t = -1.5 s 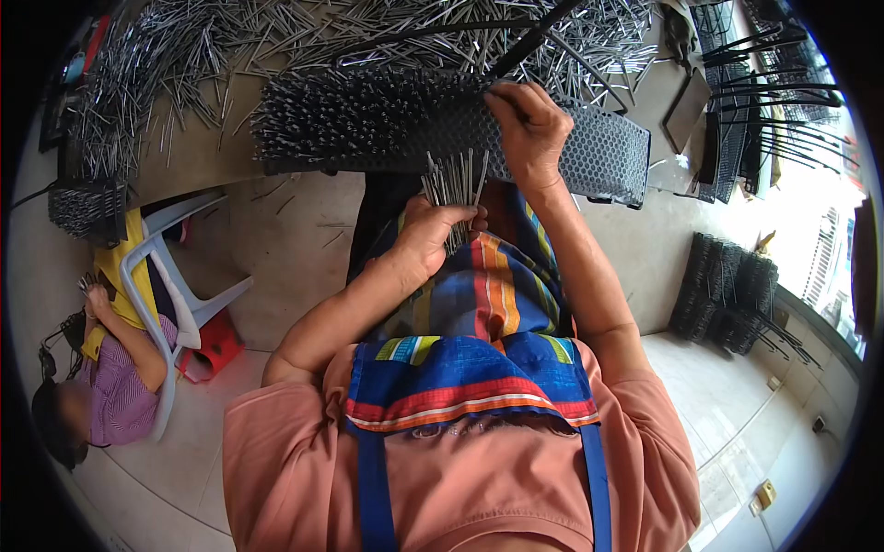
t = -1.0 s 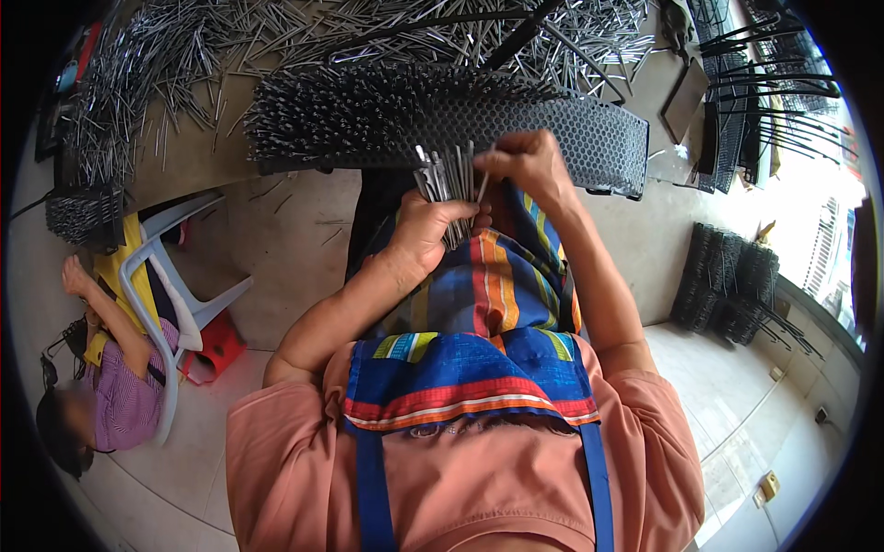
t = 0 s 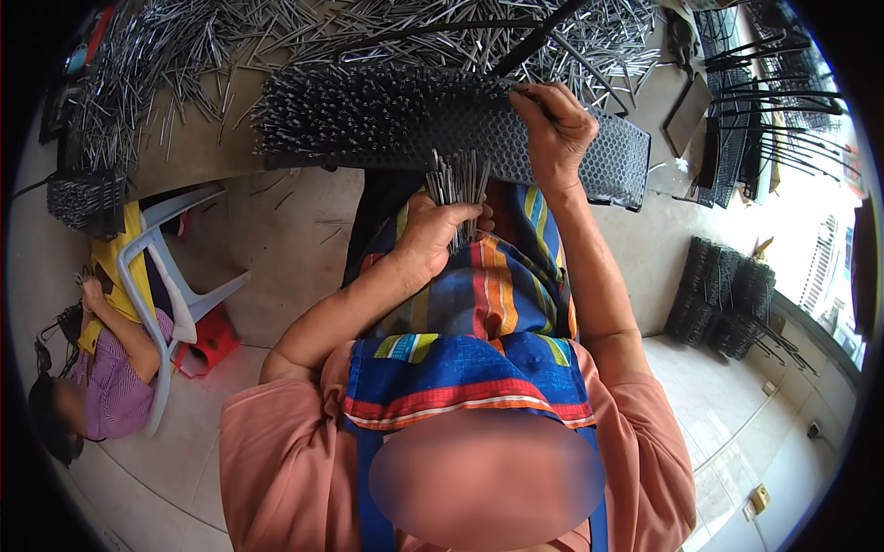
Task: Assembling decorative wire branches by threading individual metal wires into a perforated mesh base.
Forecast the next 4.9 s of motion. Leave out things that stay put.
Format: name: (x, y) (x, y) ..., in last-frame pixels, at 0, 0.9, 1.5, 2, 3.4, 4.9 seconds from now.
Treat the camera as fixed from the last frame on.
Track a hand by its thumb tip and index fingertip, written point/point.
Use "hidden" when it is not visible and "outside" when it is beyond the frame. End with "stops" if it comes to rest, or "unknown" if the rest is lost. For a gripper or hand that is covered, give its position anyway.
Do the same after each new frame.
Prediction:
right hand: (519, 98)/(522, 91) (508, 106)/(515, 99) (558, 104)/(559, 100) (551, 105)/(553, 100) (532, 113)/(537, 90) (503, 102)/(507, 96)

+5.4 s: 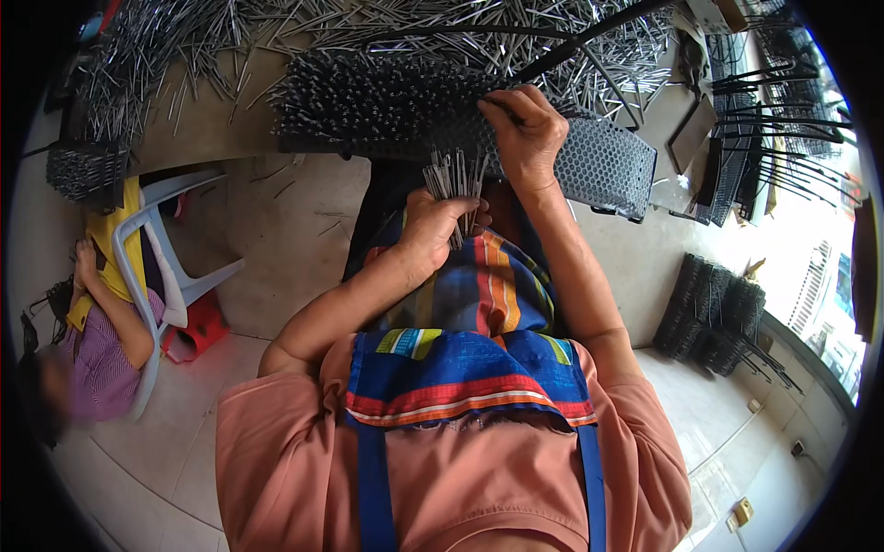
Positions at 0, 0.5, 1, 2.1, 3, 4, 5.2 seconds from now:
bundle of thin metal wires: (456, 188) (456, 187) (464, 189) (463, 188) (469, 189) (479, 188) (504, 178)
left hand: (476, 200)/(477, 194) (477, 198)/(480, 190) (490, 203)/(490, 190) (484, 201)/(486, 187) (488, 206)/(492, 200) (501, 205)/(508, 195) (521, 197)/(526, 184)
right hand: (491, 105)/(496, 95) (497, 145)/(503, 142) (498, 155)/(500, 161) (511, 110)/(517, 101) (536, 109)/(541, 104) (519, 158)/(519, 153) (569, 113)/(574, 107)

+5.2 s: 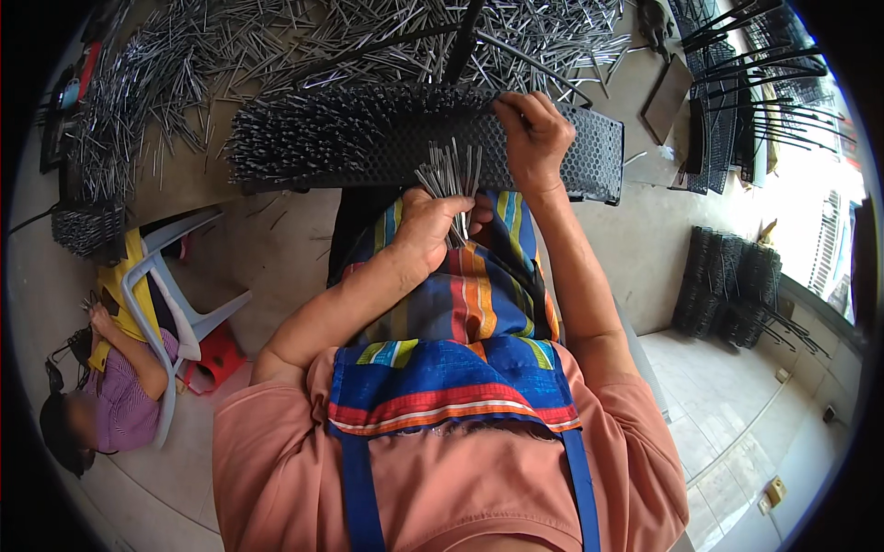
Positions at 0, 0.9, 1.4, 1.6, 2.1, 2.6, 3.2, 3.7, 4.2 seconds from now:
bundle of thin metal wires: (452, 185) (462, 185) (460, 186) (460, 183) (457, 184) (444, 216) (444, 186) (449, 183) (453, 186)
single thin metal wire: hidden hidden hidden (488, 165) (498, 180) (512, 107) hidden hidden hidden
left hand: (472, 201)/(477, 187) (479, 199)/(486, 185) (480, 197)/(482, 184) (481, 195)/(482, 183) (481, 196)/(488, 189) (460, 237)/(470, 226) (465, 199)/(468, 186) (473, 199)/(476, 181) (479, 200)/(485, 187)
right hand: (504, 104)/(508, 97) (547, 108)/(552, 104) (520, 109)/(524, 101) (519, 110)/(517, 92) (504, 160)/(507, 164) (510, 115)/(516, 106) (502, 112)/(503, 103) (496, 151)/(496, 146) (488, 165)/(490, 169)

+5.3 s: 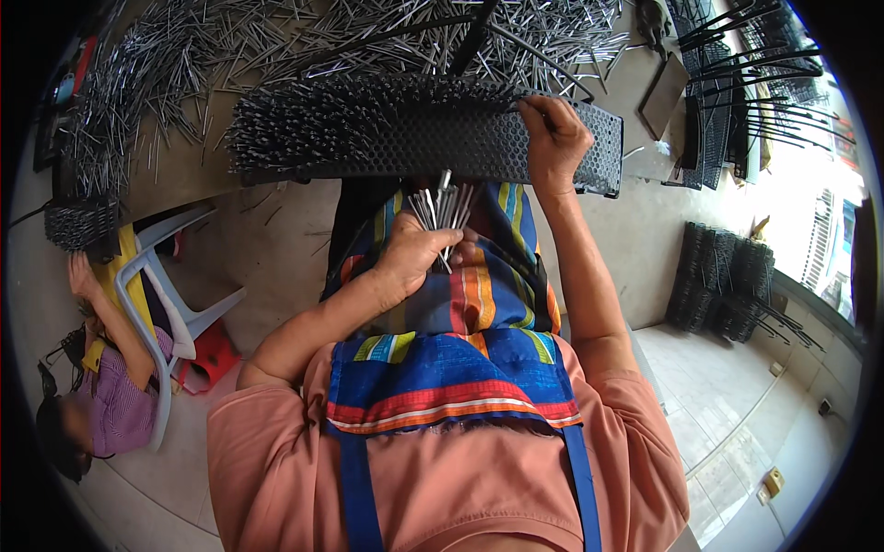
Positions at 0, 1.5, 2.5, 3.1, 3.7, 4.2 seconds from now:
bundle of thin metal wires: (442, 217) (433, 188) (431, 196) (437, 201) (439, 188) (444, 177)
left hand: (458, 232)/(466, 223) (454, 199)/(459, 183) (453, 198)/(461, 192) (458, 215)/(464, 204) (462, 200)/(466, 186) (466, 189)/(469, 176)
right hand: (525, 106)/(530, 99) (494, 104)/(497, 97) (515, 120)/(516, 126) (517, 100)/(520, 95) (501, 106)/(505, 100) (494, 104)/(498, 98)

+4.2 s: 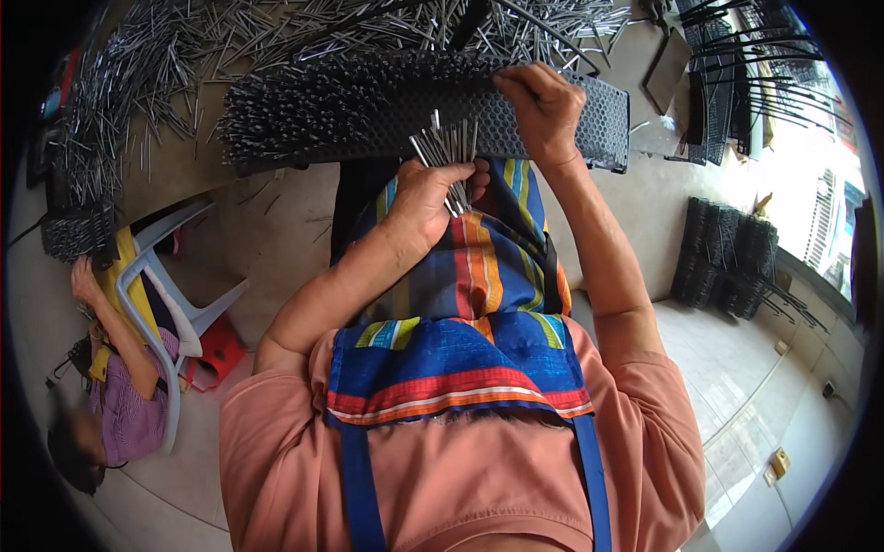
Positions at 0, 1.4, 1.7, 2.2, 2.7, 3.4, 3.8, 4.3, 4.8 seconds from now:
bundle of thin metal wires: (449, 156) (436, 188) (437, 170) (414, 172) (407, 177) (407, 170) (408, 166) (411, 168) (417, 176)
single thin metal wire: hidden hidden (461, 156) (458, 170) (439, 80) hidden hidden hidden hidden
left hand: (473, 167)/(474, 154) (455, 199)/(460, 189) (458, 180)/(461, 169) (442, 175)/(448, 166) (426, 185)/(432, 173) (428, 173)/(433, 162) (428, 170)/(434, 161) (432, 167)/(441, 158) (434, 177)/(443, 168)
right hand: (499, 79)/(502, 73) (525, 92)/(529, 84) (522, 84)/(526, 77) (465, 142)/(467, 146) (447, 89)/(447, 81) (434, 88)/(430, 76) (426, 78)/(422, 68) (440, 136)/(439, 132) (456, 85)/(457, 78)

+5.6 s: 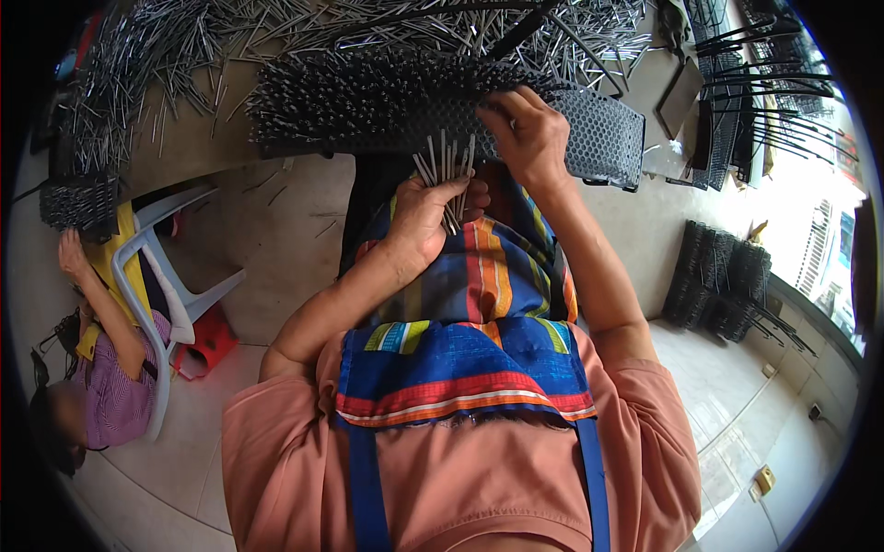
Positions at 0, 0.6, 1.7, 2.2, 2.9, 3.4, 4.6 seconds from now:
left hand: (465, 176)/(470, 170) (453, 175)/(466, 175) (459, 176)/(474, 173) (469, 172)/(487, 178) (467, 180)/(480, 189) (471, 183)/(482, 182) (480, 173)/(493, 176)
right hand: (484, 114)/(486, 107) (486, 88)/(491, 81) (464, 93)/(466, 83) (474, 157)/(478, 162) (519, 93)/(525, 89) (503, 97)/(505, 88) (550, 113)/(550, 112)

